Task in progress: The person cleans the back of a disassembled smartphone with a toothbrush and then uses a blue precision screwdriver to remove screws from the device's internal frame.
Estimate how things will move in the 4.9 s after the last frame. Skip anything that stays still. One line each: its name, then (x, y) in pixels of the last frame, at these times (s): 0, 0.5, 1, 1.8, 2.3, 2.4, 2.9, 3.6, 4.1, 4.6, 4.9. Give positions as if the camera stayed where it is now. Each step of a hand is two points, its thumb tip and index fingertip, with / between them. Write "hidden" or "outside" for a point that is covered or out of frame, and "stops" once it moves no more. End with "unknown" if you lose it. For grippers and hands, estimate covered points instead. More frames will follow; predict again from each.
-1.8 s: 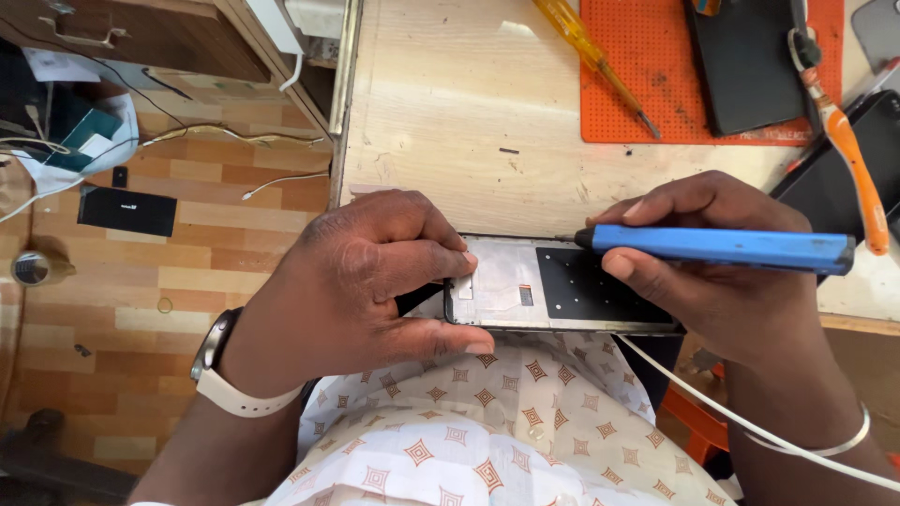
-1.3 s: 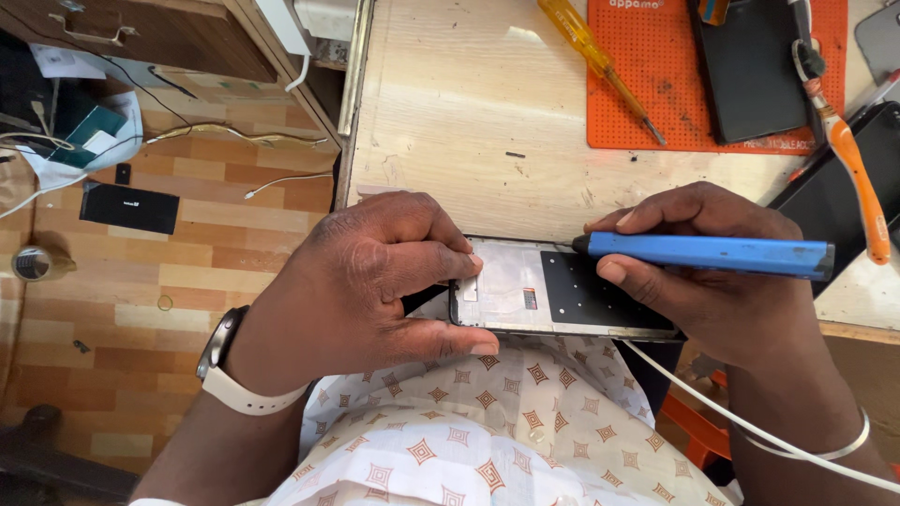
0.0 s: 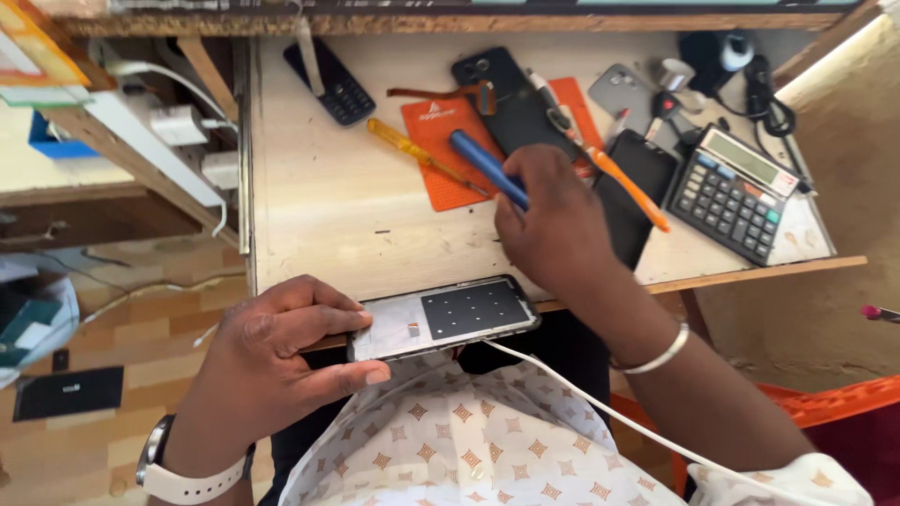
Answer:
disassembled smartphone frame: (442, 318) (441, 322) (442, 326) (444, 337) (441, 328) (439, 325) (439, 327) (451, 317) stops
blue precision screwdriver: (494, 173) (493, 176) (493, 176) (493, 176) (493, 176) (493, 176) (493, 176) (493, 176) (488, 176) (607, 249) (604, 263)
right hand: (500, 199)/(510, 169) (601, 278)/(616, 280) (602, 298)/(603, 297) (603, 313)/(606, 308) (600, 294)/(600, 291) (600, 282)/(605, 287) (550, 222)/(570, 207) (554, 228)/(578, 217) (506, 206)/(506, 170) (562, 250)/(578, 231) (551, 271)/(569, 253)

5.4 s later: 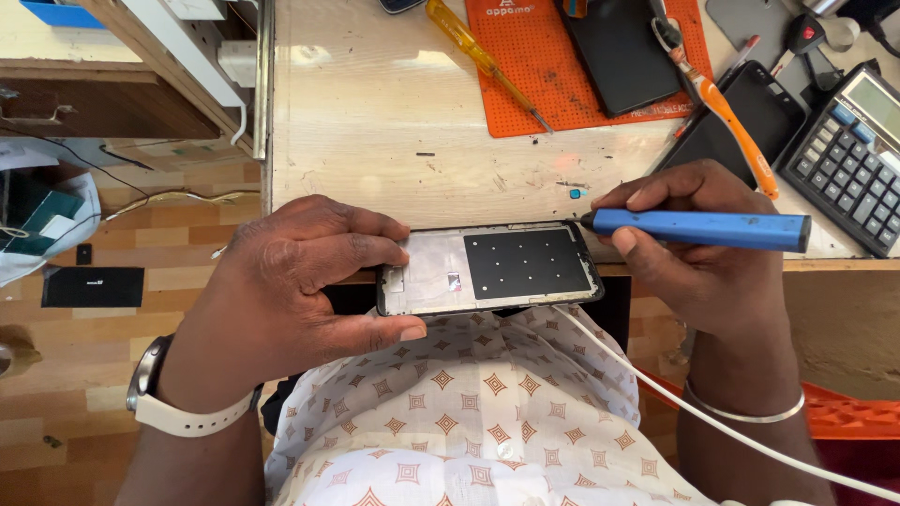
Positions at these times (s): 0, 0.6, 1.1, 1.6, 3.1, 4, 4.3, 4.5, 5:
disassembled smartphone frame: (488, 267) (484, 273) (480, 276) (478, 279) (476, 294) (478, 289) (476, 287) (476, 287) (471, 270)
blue precision screwdriver: (692, 228) (681, 233) (651, 241) (658, 246) (578, 181) stops
orange flex cable: (574, 7) (574, 7) (574, 7) (574, 7) hidden outside outside outside outside
left hand: (418, 338)/(401, 261) (411, 352)/(396, 268) (406, 348)/(395, 266) (405, 346)/(393, 268) (399, 355)/(386, 272) (398, 353)/(387, 274) (398, 352)/(387, 273) (396, 352)/(385, 273) (401, 327)/(382, 256)
right hand: (621, 232)/(641, 207) (612, 241)/(625, 214) (584, 256)/(586, 214) (584, 253)/(585, 218) (563, 3)/outside (566, 32)/outside (559, 44)/outside (557, 49)/(538, 8) (560, 55)/(542, 10)

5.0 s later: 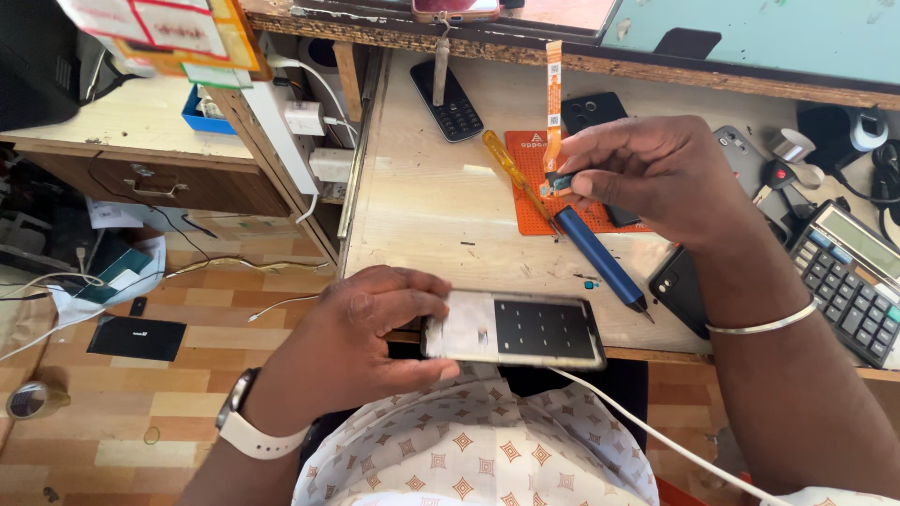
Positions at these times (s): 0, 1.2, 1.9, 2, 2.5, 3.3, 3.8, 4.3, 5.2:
disassembled smartphone frame: (512, 330) (504, 311) stops
orange flex cable: (554, 124) (506, 226) (507, 227) (508, 227) (511, 233) (465, 176) (532, 181) (534, 179) (543, 179)
left hand: (450, 375)/(438, 315) (488, 237)/(469, 170) (491, 240)/(475, 177) (492, 240)/(476, 179) (497, 247)/(485, 194) (478, 206)/(480, 204) (474, 201)/(485, 202) (473, 203)/(481, 206) (476, 209)/(483, 214)
right hand: (582, 183)/(570, 153) (568, 191)/(562, 179) (569, 193)/(563, 180) (570, 193)/(564, 180) (568, 191)/(564, 177) (507, 246)/(502, 223) (595, 162)/(595, 131) (598, 154)/(596, 119) (599, 149)/(602, 121)

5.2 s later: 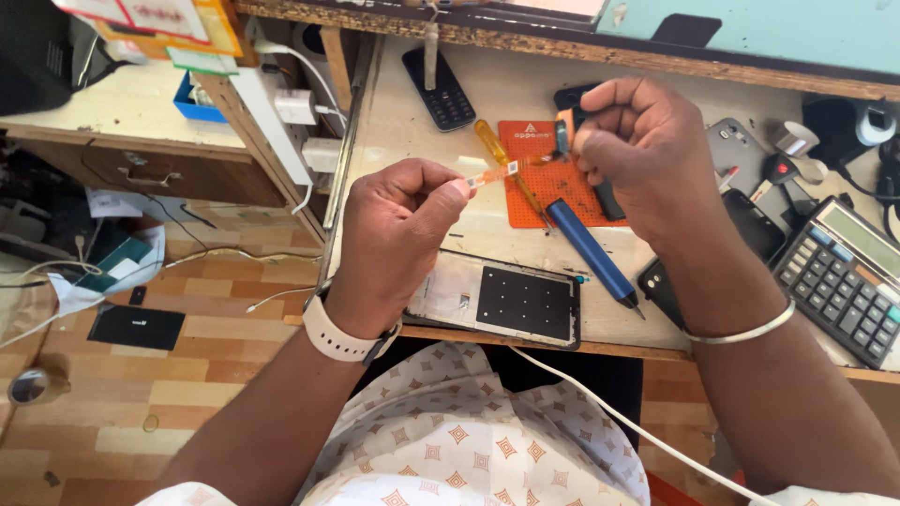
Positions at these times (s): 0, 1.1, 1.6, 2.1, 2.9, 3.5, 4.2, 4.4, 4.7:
blue precision screwdriver: (592, 253) (592, 253) (592, 253) (592, 253) (612, 218) (656, 284) (643, 295) stops
left hand: (464, 191)/(471, 197) (154, 198)/(179, 225) (384, 289)/(382, 295) (371, 284)/(368, 295) (223, 245)/(220, 248) (474, 346)/(474, 272) (468, 344)/(474, 279) stops
right hand: (584, 135)/(588, 109) (584, 130)/(604, 118) (557, 147)/(572, 135) (575, 154)/(590, 138) (620, 266)/(630, 242) (609, 292)/(629, 267) (597, 301)/(614, 281) stops

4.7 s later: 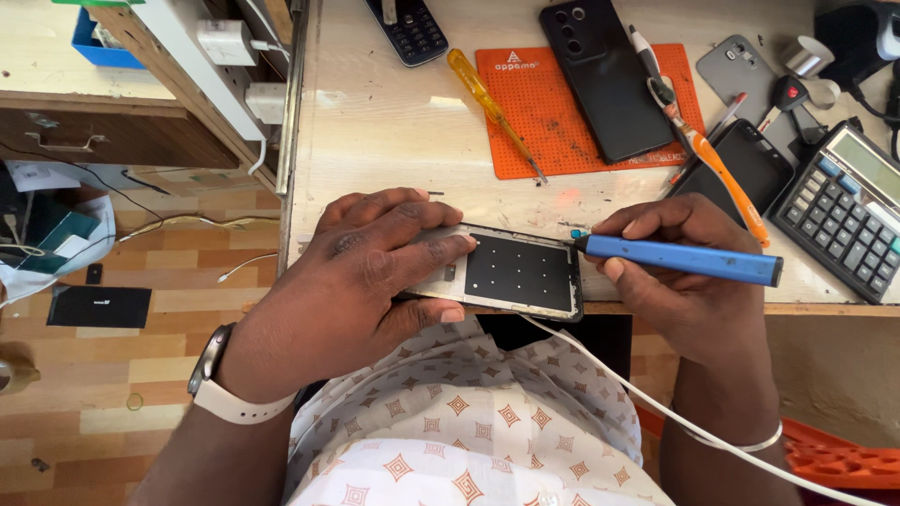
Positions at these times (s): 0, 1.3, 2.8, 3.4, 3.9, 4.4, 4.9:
blue precision screwdriver: (678, 257) (638, 278) (631, 263) (634, 271) (637, 271) (628, 274) (629, 275)
right hand: (613, 262)/(633, 236) (576, 267)/(600, 244) (561, 262)/(567, 223) (569, 265)/(574, 230) (566, 264)/(575, 228) (562, 266)/(569, 233) (561, 266)/(569, 233)

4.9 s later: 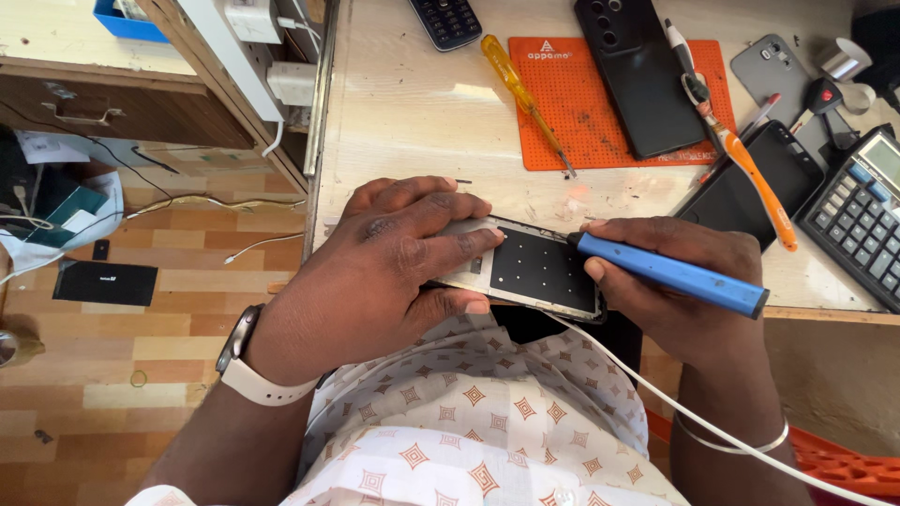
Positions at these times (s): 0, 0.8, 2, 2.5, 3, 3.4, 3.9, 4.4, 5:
blue precision screwdriver: (668, 271) (631, 260) (623, 260) (636, 260) (639, 263) (639, 261) (607, 264) (669, 236) (657, 258)
right hand: (590, 261)/(599, 227) (557, 255)/(564, 216) (551, 258)/(558, 223) (562, 255)/(567, 219) (561, 257)/(567, 220) (562, 258)/(568, 221) (544, 259)/(548, 226) (595, 236)/(596, 194) (574, 258)/(576, 228)

